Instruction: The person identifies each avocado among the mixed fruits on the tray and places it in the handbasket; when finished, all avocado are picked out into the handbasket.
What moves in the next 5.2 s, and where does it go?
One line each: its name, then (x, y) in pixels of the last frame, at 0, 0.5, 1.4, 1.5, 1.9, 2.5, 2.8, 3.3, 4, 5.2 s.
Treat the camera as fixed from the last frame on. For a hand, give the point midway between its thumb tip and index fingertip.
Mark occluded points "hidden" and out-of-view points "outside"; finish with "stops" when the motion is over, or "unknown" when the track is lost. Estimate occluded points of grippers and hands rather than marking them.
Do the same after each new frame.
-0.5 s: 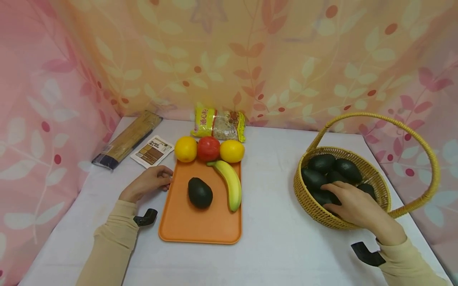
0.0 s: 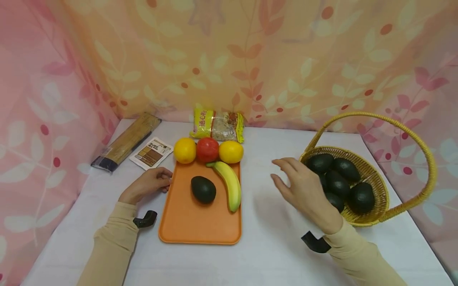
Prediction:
dark green avocado: (203, 190) (203, 190) (197, 190) (197, 190) (198, 191) (296, 161) (338, 173) (349, 185) (357, 199) (358, 207)
right hand: (273, 171) (207, 188) (192, 197) (192, 196) (195, 195) (294, 162) (337, 169) (348, 187) (356, 183) (360, 181)

